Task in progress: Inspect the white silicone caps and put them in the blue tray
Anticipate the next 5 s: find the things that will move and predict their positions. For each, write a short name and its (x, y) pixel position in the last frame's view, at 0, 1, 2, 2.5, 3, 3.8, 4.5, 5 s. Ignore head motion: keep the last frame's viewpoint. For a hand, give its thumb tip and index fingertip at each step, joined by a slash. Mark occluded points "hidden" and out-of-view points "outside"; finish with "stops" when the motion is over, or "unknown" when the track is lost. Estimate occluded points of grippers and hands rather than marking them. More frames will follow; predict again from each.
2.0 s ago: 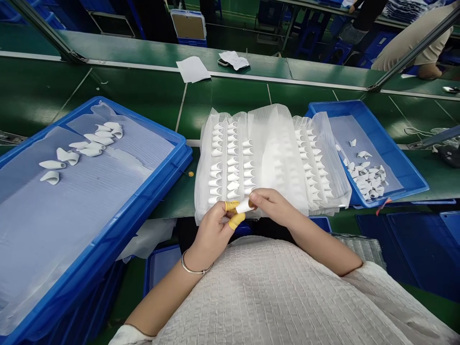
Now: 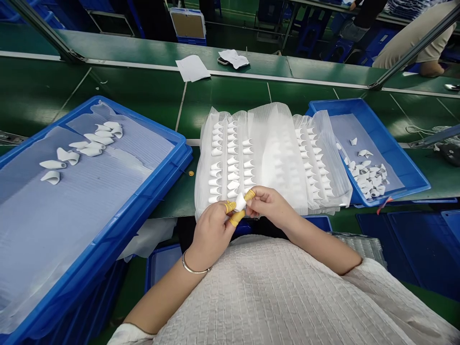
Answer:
left hand: (237, 212)/(231, 217) (245, 215)/(234, 218) (248, 215)/(239, 210) (248, 216)/(239, 209) (248, 216)/(239, 207) (251, 217)/(242, 210) (252, 217)/(243, 211) (246, 213)/(247, 202)
right hand: (243, 205)/(246, 205) (248, 202)/(252, 207) (245, 203)/(246, 212) (250, 209)/(248, 212) (248, 207)/(246, 201) (247, 204)/(250, 204) (246, 208)/(251, 206) (252, 211)/(253, 207)

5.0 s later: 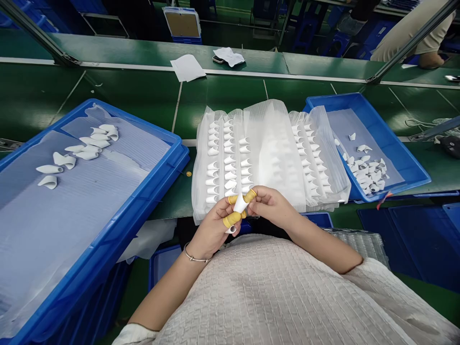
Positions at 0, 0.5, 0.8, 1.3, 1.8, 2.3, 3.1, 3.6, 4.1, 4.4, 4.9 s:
white silicone cap: (240, 203) (239, 201) (240, 201) (242, 200) (242, 202) (240, 200) (240, 205) (237, 208) (237, 208) (229, 206) (237, 202)
left hand: (242, 212)/(243, 202) (239, 209)/(243, 200) (241, 211)/(240, 198) (240, 212)/(238, 196) (238, 211)/(235, 206) (237, 210)/(235, 205) (239, 212)/(234, 207) (238, 216)/(240, 211) (241, 220)/(233, 211) stops
right hand: (248, 210)/(249, 206) (245, 209)/(247, 205) (245, 206)/(247, 202) (245, 203)/(244, 198) (242, 204)/(243, 202) (243, 206)/(243, 198) (244, 212)/(241, 200) (243, 207)/(246, 212) (248, 205)/(241, 199) (239, 210)/(234, 201) (251, 194)/(245, 189)

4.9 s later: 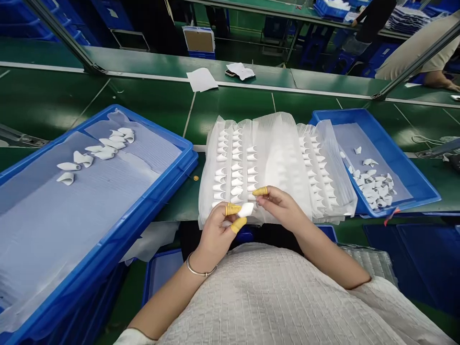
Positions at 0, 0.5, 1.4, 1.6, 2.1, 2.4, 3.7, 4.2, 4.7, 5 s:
white silicone cap: (246, 209) (250, 211) (251, 144) stops
white silicone cap: hidden hidden (221, 222) (222, 221) (236, 216) (240, 201) (247, 212) (245, 209) stops
left hand: (243, 218)/(239, 214) (243, 220)/(245, 217) (214, 205)/(222, 200) (208, 200)/(223, 191) (232, 206)/(229, 181) (244, 212)/(237, 190) (245, 220)/(241, 220) (243, 217)/(239, 213) (244, 217)/(238, 215) (243, 216)/(237, 217)
right hand: (258, 202)/(253, 196) (255, 208)/(257, 212) (256, 141)/(255, 143) (242, 169)/(241, 171) (232, 223)/(239, 223) (243, 201)/(244, 207) (252, 196)/(252, 205) (252, 215)/(246, 201) (251, 206)/(256, 205) (255, 195)/(256, 208)

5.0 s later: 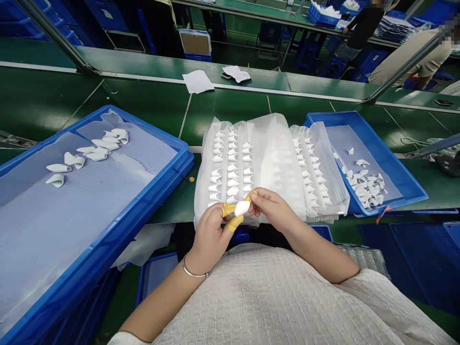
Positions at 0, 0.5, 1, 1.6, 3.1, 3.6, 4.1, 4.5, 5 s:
left hand: (238, 216)/(232, 216) (246, 219)/(237, 217) (246, 221)/(232, 227) (247, 222)/(235, 223) (244, 220)/(239, 215) (241, 220)/(236, 220) (244, 222)/(240, 214) (243, 221)/(235, 222) (242, 221)/(235, 223)
right hand: (250, 194)/(251, 207) (245, 207)/(248, 211) (246, 209)/(251, 212) (249, 211)/(251, 212) (243, 213)/(248, 208) (245, 215)/(248, 208) (251, 220)/(250, 209) (244, 214)/(248, 207) (244, 216)/(248, 208)

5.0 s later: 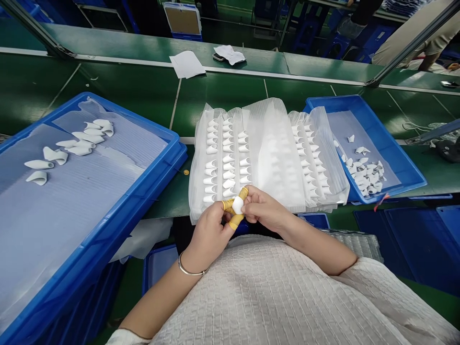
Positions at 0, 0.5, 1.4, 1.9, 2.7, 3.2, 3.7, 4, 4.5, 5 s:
left hand: (238, 215)/(231, 218) (240, 217)/(236, 213) (235, 210)/(235, 201) (235, 212)/(230, 204) (237, 213)/(232, 207) (235, 213)/(232, 205) (234, 211)/(231, 206) (235, 209)/(230, 207) (227, 203)/(227, 213) (236, 213)/(232, 207)
right hand: (240, 211)/(244, 201) (234, 213)/(241, 203) (243, 203)/(239, 196) (239, 215)/(237, 196) (240, 204)/(245, 208) (241, 206)/(244, 208) (242, 203)/(244, 206) (237, 213)/(238, 204) (237, 215)/(235, 206) (242, 206)/(242, 204)

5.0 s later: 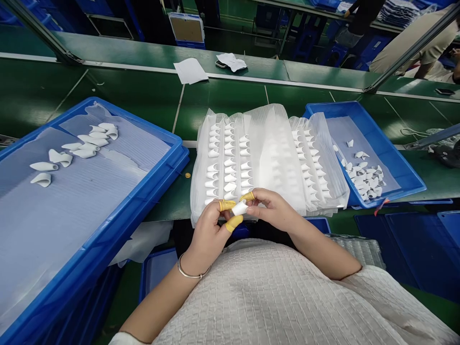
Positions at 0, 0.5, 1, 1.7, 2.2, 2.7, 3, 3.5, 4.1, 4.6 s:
white silicone cap: (239, 208) (243, 209) (245, 127) (242, 134) stops
handful of white silicone caps: (47, 167) (47, 167) (47, 167) (47, 167) (46, 169) (45, 171) (88, 165) (233, 179) (249, 174) (246, 181)
left hand: (238, 216)/(233, 210) (237, 218)/(234, 218) (223, 213)/(221, 220) (166, 195)/(167, 198) (52, 159)/(38, 160) (36, 157)/(32, 159) (37, 152)/(74, 156) (232, 154)/(239, 168) (251, 163)/(249, 160) (258, 181)/(255, 172)
right hand: (244, 209)/(244, 207) (246, 209)/(244, 207) (250, 131)/(250, 138) (247, 125)/(252, 133) (263, 163)/(267, 161) unknown

